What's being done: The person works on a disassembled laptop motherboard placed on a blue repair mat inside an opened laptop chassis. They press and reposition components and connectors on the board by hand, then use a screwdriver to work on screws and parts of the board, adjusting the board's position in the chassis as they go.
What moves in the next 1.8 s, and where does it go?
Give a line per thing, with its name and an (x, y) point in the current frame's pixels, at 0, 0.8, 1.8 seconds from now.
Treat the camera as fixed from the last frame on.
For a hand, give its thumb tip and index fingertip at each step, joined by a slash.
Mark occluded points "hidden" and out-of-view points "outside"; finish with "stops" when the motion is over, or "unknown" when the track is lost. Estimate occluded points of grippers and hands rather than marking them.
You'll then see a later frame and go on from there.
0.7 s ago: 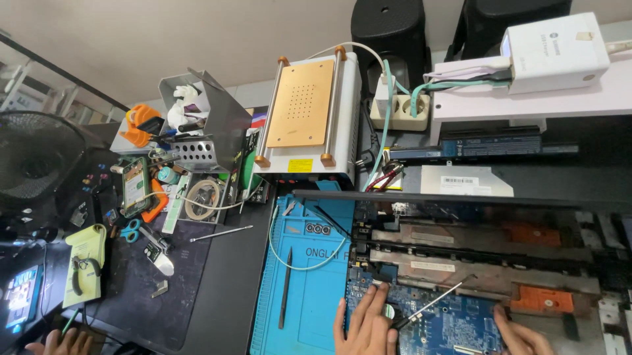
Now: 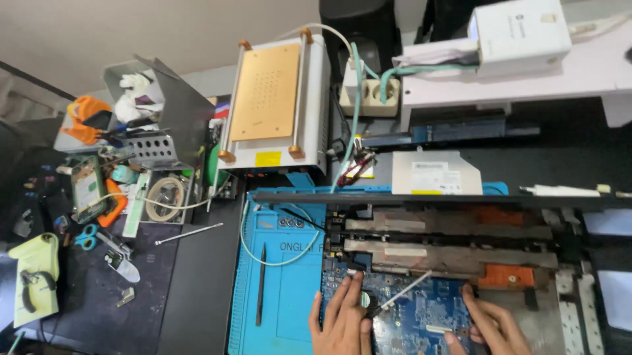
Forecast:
screwdriver with black handle: (392, 300) (397, 304) (407, 328)
blue laptop motherboard: (407, 319) (406, 348) (403, 344)
left hand: (366, 315)/(363, 317) (369, 328)/(369, 325) (376, 344)/(377, 346)
right hand: (449, 328)/(466, 291) (450, 342)/(470, 291) outside/(478, 323)

